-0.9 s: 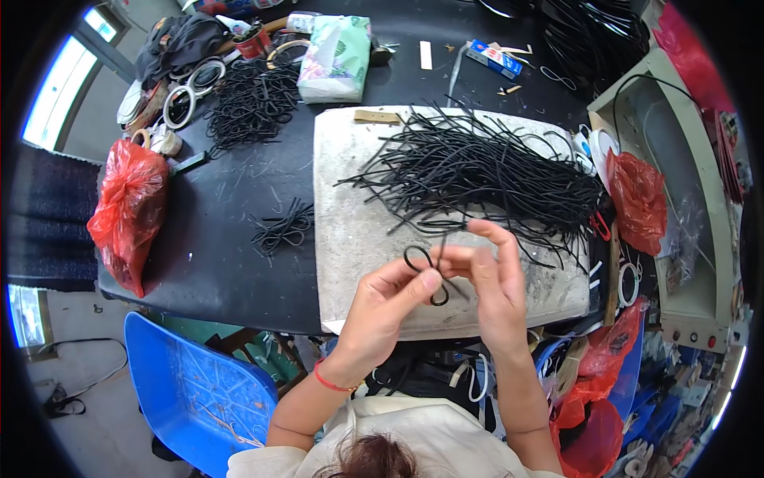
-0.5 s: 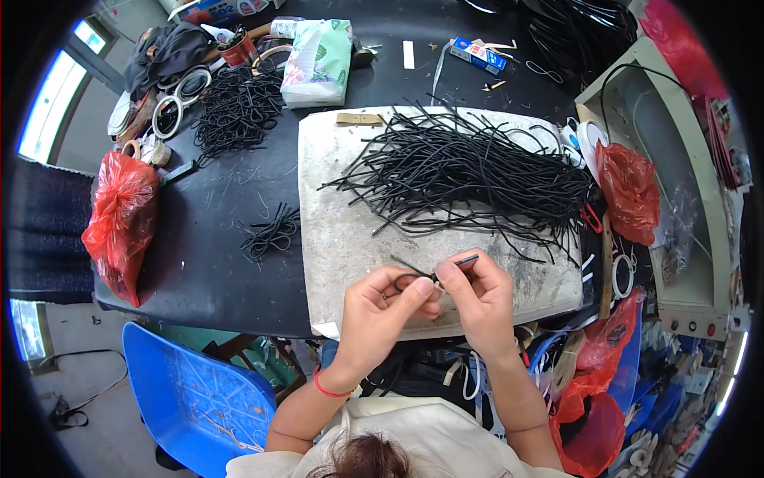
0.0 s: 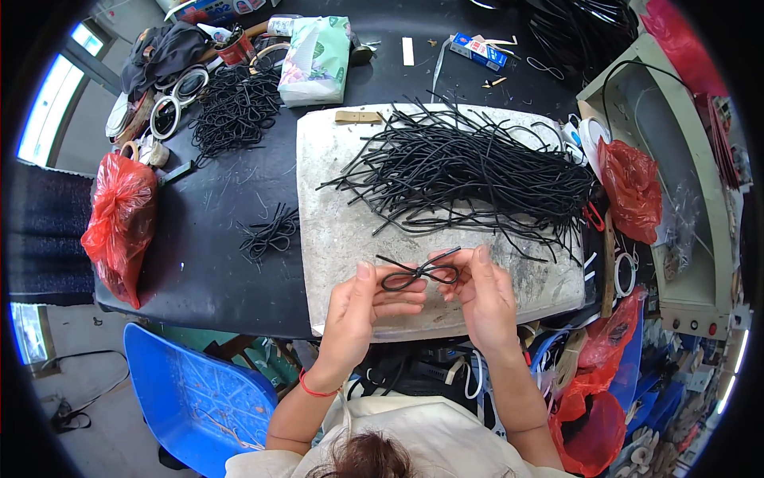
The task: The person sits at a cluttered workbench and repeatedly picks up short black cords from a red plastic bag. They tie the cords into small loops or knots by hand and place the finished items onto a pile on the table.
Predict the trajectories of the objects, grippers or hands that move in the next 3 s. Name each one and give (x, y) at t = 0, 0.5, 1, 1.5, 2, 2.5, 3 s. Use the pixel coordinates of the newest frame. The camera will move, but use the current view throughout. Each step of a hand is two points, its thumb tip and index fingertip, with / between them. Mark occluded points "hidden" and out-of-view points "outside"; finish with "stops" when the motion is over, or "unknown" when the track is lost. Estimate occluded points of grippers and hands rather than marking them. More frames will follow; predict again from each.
black cord bow: (419, 272) (428, 282) (429, 274) (437, 295) (424, 271) (440, 294) (413, 286)
left hand: (389, 270)/(409, 270) (413, 293)/(414, 279) (416, 281)/(420, 263) (427, 292)/(435, 291) (415, 273)/(420, 265) (433, 305)/(433, 304) (409, 298)/(412, 287)
right hand: (473, 248)/(436, 259) (426, 289)/(426, 272) (437, 278)/(433, 262) (441, 271)/(425, 275) (464, 267)/(437, 255) (455, 270)/(447, 285) (448, 277)/(436, 271)

